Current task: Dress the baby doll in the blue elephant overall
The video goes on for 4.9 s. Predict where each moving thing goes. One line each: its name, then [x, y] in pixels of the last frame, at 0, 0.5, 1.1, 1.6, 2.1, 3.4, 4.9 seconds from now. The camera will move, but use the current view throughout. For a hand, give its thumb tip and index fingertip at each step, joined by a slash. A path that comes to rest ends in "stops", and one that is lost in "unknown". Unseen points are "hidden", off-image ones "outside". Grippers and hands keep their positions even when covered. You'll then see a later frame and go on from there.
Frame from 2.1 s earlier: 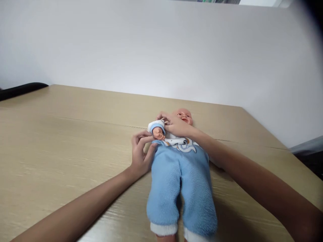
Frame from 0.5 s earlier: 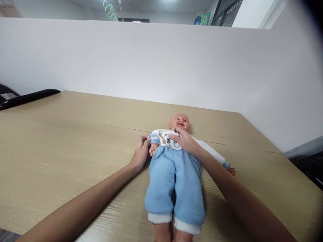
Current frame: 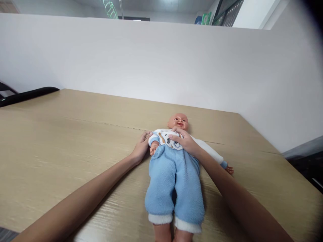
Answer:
right hand: [167, 135]/[172, 136] [169, 136]/[174, 136] [175, 131]/[179, 133] [177, 130]/[180, 133] [175, 134]/[181, 136] [209, 145]/[211, 137] unknown

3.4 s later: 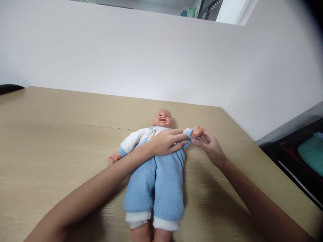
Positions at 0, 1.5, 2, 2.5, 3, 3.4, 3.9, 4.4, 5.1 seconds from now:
left hand: [187, 143]/[190, 144] [174, 130]/[174, 126] [170, 132]/[172, 127] [173, 133]/[174, 131] [173, 133]/[173, 131] [172, 131]/[172, 130] [181, 137]/[179, 133] [184, 150]/[176, 149] [185, 142]/[185, 137]

